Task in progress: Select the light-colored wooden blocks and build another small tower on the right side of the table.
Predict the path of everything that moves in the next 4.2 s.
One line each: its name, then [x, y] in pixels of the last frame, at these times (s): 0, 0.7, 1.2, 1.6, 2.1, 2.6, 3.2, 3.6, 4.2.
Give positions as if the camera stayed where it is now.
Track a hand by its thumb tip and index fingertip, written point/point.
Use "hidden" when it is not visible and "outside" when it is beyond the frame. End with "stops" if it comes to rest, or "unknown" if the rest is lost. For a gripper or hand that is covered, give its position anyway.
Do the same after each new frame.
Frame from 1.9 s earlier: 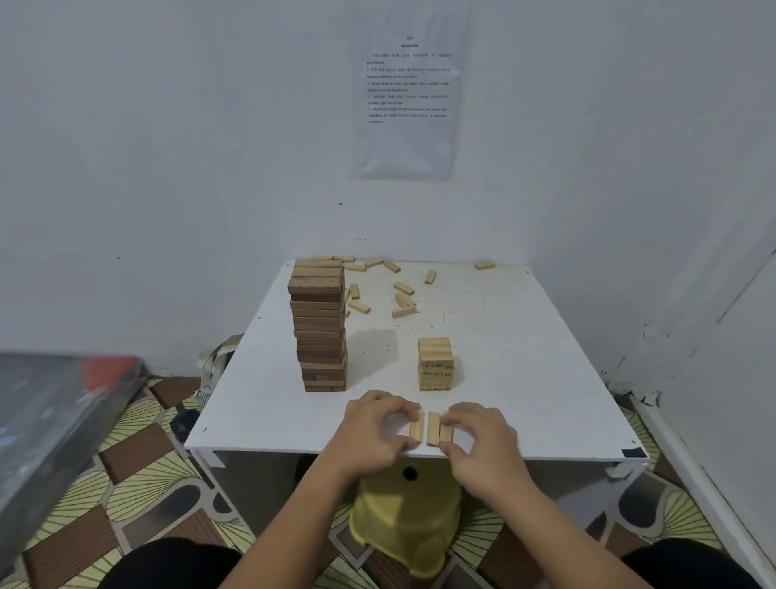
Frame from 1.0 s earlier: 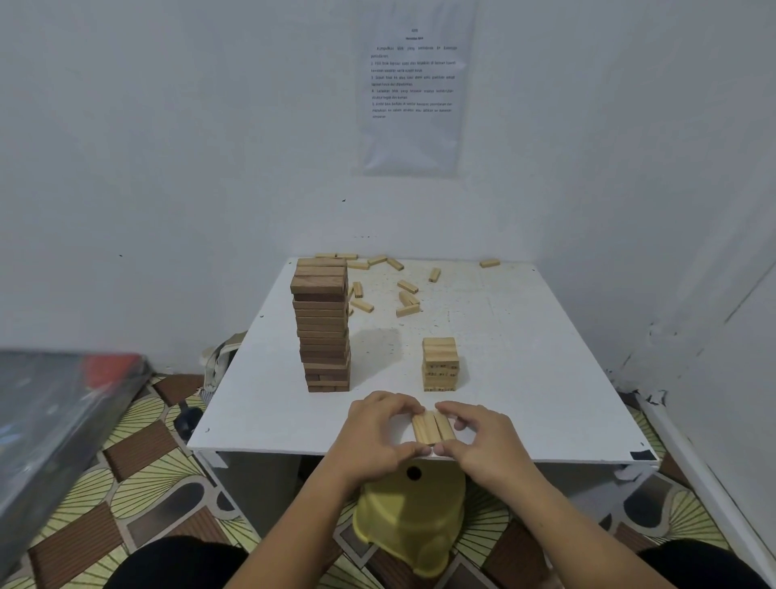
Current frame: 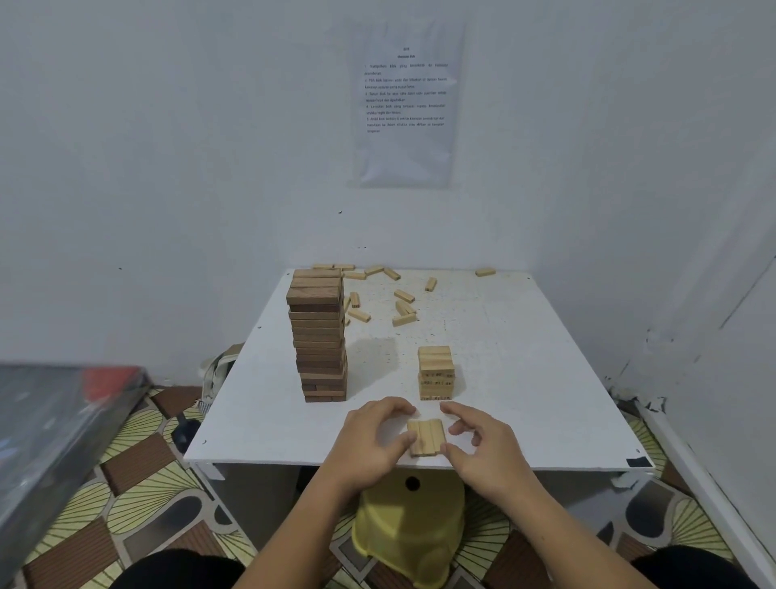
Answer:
light wooden block: [415, 438] [418, 447] [421, 447] [421, 446] [421, 446] [421, 446] [432, 427] [422, 434] [408, 430]
light wooden block: [427, 437] [420, 436] [424, 433] [421, 434] [421, 435] [421, 435] [432, 414] [429, 431] [419, 431]
light wooden block: [438, 436] [416, 425] [422, 423] [420, 423] [420, 424] [421, 425] [432, 402] [436, 426] [431, 432]
left hand: [417, 433]/[415, 409] [393, 419]/[406, 404] [400, 444]/[388, 399] [408, 444]/[396, 402] [412, 451]/[405, 399] [419, 452]/[417, 410] [430, 436]/[431, 390] [421, 444]/[428, 406] [398, 434]/[406, 399]
right hand: [441, 446]/[440, 406] [421, 453]/[411, 425] [427, 477]/[446, 407] [431, 484]/[443, 408] [432, 450]/[431, 400] [430, 451]/[425, 414] [440, 439]/[437, 400] [421, 448]/[435, 422] [431, 440]/[441, 408]

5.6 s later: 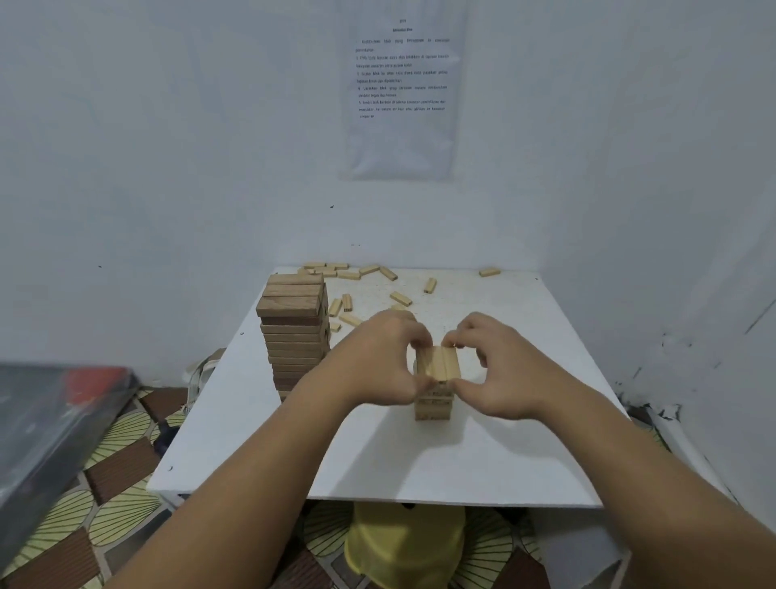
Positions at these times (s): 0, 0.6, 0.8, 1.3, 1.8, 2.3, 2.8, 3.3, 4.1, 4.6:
light wooden block: [397, 312] [397, 312] [397, 312] [397, 312] [397, 312] [397, 312] [397, 312] hidden hidden [457, 333]
light wooden block: [405, 314] [405, 314] [405, 314] [405, 314] [405, 314] [405, 314] [405, 314] hidden hidden [466, 333]
left hand: [440, 380]/[429, 353] [435, 374]/[428, 349] [435, 377]/[427, 355] [434, 380]/[427, 356] [434, 382]/[427, 354] [429, 388]/[424, 368] [431, 387]/[425, 368] [419, 300]/[425, 296] [387, 327]/[394, 322] [383, 359]/[387, 343]
right hand: [451, 381]/[439, 350] [441, 378]/[433, 349] [442, 380]/[433, 352] [443, 382]/[436, 362] [442, 386]/[436, 354] [439, 390]/[450, 382] [440, 390]/[449, 378] [512, 358]/[491, 322] [431, 316]/[397, 305] [475, 337]/[459, 329]

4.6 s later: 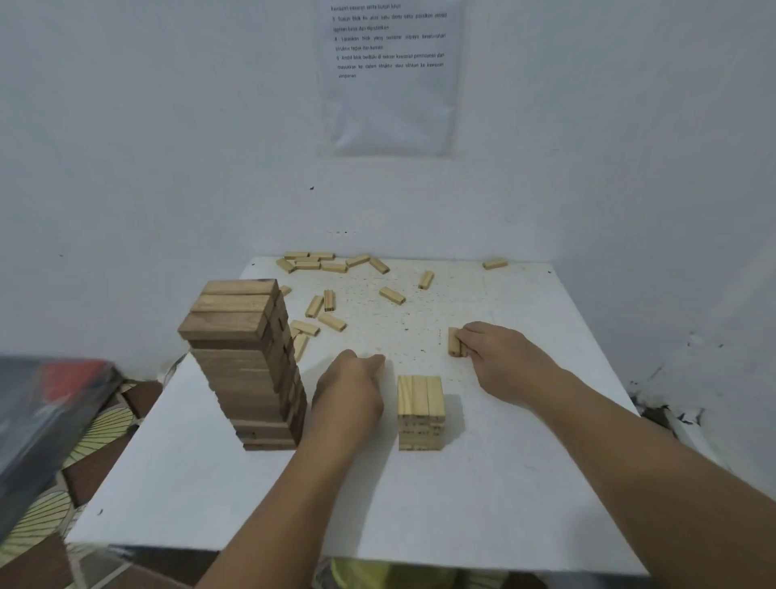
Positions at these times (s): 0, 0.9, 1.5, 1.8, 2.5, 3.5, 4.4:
light wooden block: [455, 342] [420, 524] [416, 507] [415, 509] [419, 518] stops
light wooden block: [464, 342] [435, 532] [438, 511] [436, 515] [436, 510] [434, 521] [432, 523]
left hand: [366, 372]/[372, 351] [384, 550]/[400, 483] [397, 533]/[402, 466] [402, 531]/[403, 464] [399, 537]/[407, 477] [406, 543]/[399, 463] [381, 522]/[389, 447]
right hand: [476, 347]/[457, 336] [437, 546]/[425, 515] [434, 528]/[430, 475] [433, 534]/[430, 497] [438, 533]/[438, 526] [421, 555]/[416, 496] [438, 519]/[436, 506]

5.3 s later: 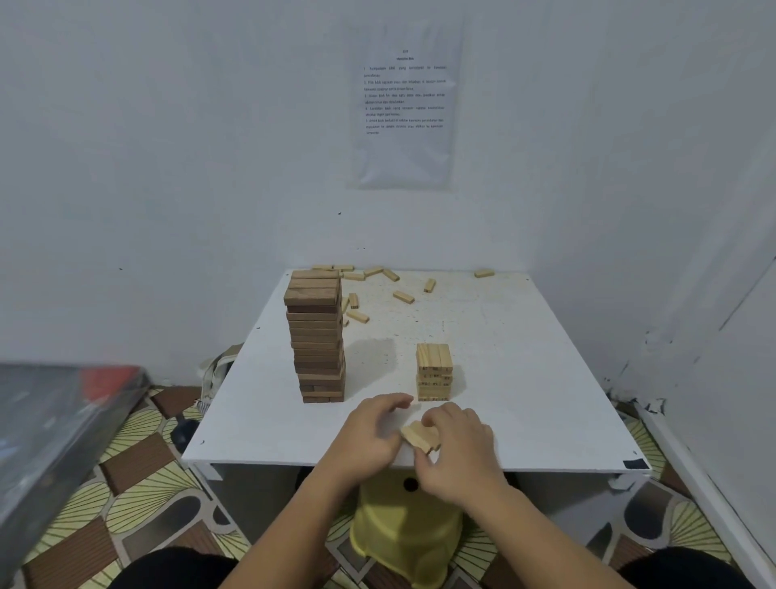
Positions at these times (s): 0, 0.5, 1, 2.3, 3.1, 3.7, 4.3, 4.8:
light wooden block: [415, 440] [422, 451] [421, 449] [426, 451] [436, 360] [435, 360] stops
light wooden block: [423, 434] [423, 438] [421, 438] [425, 439] [435, 351] stops
light wooden block: [432, 429] [425, 427] [421, 427] [422, 428] [432, 344] stops
left hand: [397, 432]/[410, 398] [404, 441]/[386, 396] [417, 446]/[398, 404] [424, 460]/[416, 420] [431, 364]/[424, 335] [430, 364]/[427, 335] [429, 364]/[433, 327] [440, 365]/[434, 321]
right hand: [415, 448]/[421, 423] [434, 460]/[444, 406] [434, 485]/[443, 411] [438, 460]/[427, 431] [451, 367]/[437, 349] [452, 365]/[438, 349] [450, 366]/[436, 350] [443, 367]/[436, 338]

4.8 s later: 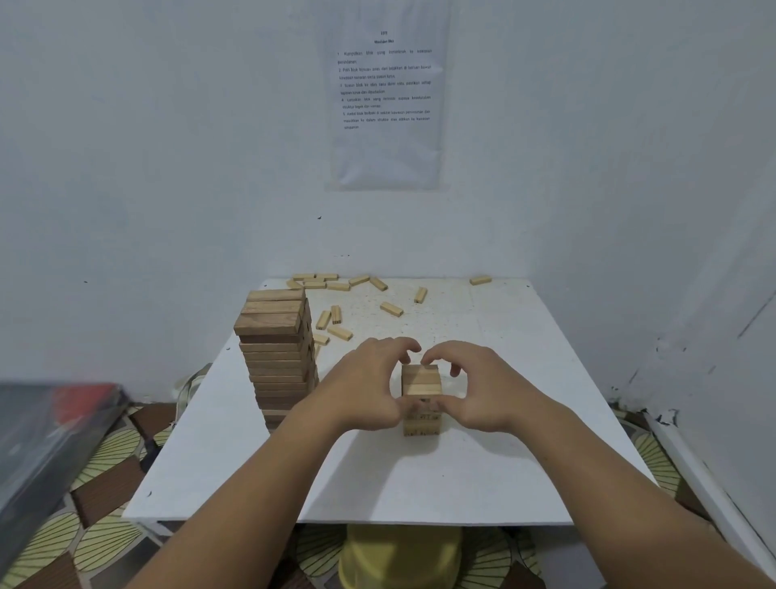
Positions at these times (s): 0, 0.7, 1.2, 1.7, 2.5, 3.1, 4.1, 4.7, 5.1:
light wooden block: [392, 308] [400, 310] [405, 311] [424, 305] [425, 307] [522, 345] [433, 490] [421, 495] [410, 497]
light wooden block: [420, 295] [420, 295] [421, 297] [432, 303] [431, 306] [536, 346] [446, 492] [434, 494] [420, 489]
light wooden block: [480, 279] [480, 279] [480, 279] [478, 277] [473, 291] [513, 394] [454, 502] [448, 494] [429, 484]
left hand: [427, 398]/[420, 343] [405, 292]/[407, 291] [405, 308]/[398, 295] [431, 314]/[431, 287] [429, 315]/[433, 294] [529, 360]/[539, 327] [432, 509]/[432, 455] [418, 509]/[412, 440] [368, 507]/[392, 458]
right hand: [430, 399]/[422, 364] [457, 318]/[447, 307] [428, 300]/[418, 297] [472, 291]/[474, 279] [473, 296]/[466, 287] [518, 402]/[510, 387] [449, 506]/[439, 473] [445, 492]/[452, 466] [411, 508]/[419, 472]

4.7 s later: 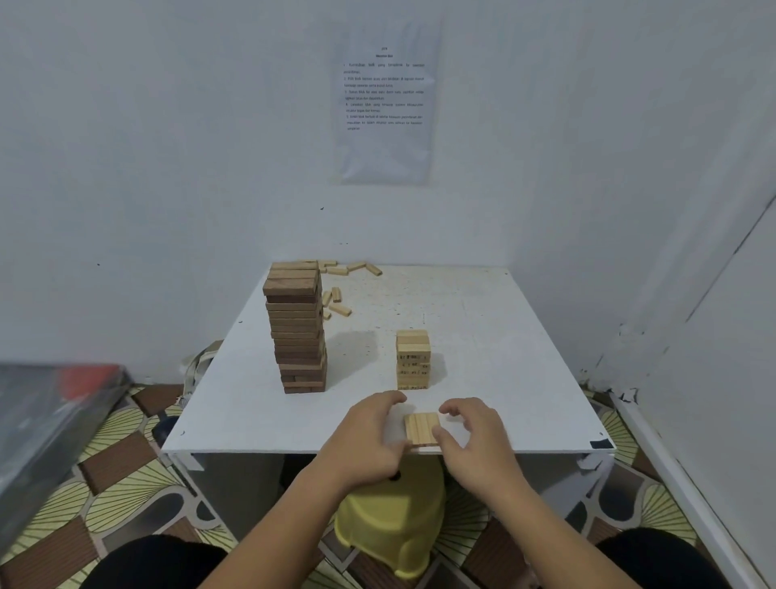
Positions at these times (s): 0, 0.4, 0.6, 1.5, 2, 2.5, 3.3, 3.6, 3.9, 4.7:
light wooden block: [423, 429] [412, 427] [403, 429] stops
light wooden block: [434, 427] [419, 422] [403, 420] stops
left hand: [410, 439]/[405, 389] [369, 439]/[389, 403] [375, 432]/[384, 399] [383, 421]/[374, 387] [394, 432]/[388, 396] [392, 437]/[399, 413] [393, 445]/[382, 429] [392, 442]/[381, 425] [397, 441]/[388, 404] [392, 438]/[384, 401]
right hand: [432, 426]/[438, 407] [405, 440]/[411, 414] [408, 441]/[394, 412] [430, 455]/[442, 396] [421, 464]/[433, 399] [415, 438]/[409, 413] [424, 444]/[414, 405] [425, 439]/[416, 401] [425, 444]/[417, 400] [421, 435]/[424, 394]

